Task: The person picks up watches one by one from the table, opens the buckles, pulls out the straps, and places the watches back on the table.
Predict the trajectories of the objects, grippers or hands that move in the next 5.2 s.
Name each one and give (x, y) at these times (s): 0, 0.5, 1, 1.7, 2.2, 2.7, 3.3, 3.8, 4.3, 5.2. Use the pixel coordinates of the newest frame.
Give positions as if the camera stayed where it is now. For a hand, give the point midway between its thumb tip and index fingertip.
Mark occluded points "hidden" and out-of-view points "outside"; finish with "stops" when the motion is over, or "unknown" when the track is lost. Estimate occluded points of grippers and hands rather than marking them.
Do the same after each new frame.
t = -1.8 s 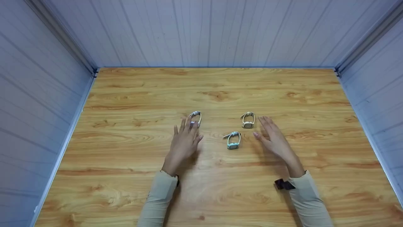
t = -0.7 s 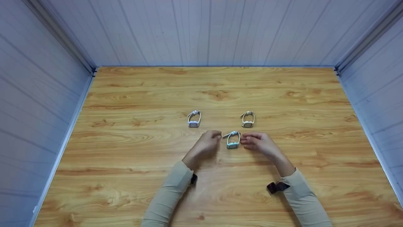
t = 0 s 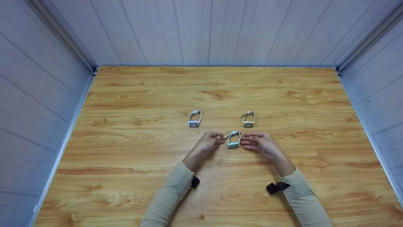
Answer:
mint green watch: (234, 140) (234, 140) (234, 140) (230, 137) (228, 134) (227, 127) (227, 126) (228, 127) stops
left hand: (220, 136) (223, 139) (223, 138) (222, 139) (219, 135) (218, 127) (219, 125) (222, 124) (223, 125) (228, 126)
right hand: (244, 135) (244, 136) (243, 137) (239, 135) (237, 131) (234, 125) stops

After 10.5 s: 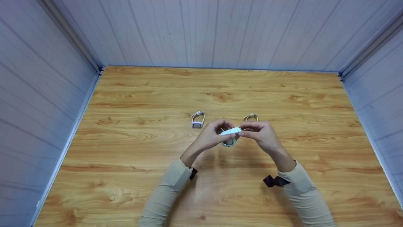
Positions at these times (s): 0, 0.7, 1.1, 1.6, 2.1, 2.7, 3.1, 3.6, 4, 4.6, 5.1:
left hand: (232, 131) (231, 129) (233, 127) (231, 126) (228, 125) (227, 126) (226, 127) (223, 128) (223, 128) (220, 129) (228, 125)

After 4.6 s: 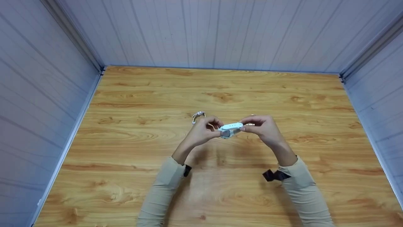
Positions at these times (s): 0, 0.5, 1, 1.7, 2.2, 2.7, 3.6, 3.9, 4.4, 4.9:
left hand: (221, 129) (228, 126) (231, 126) stops

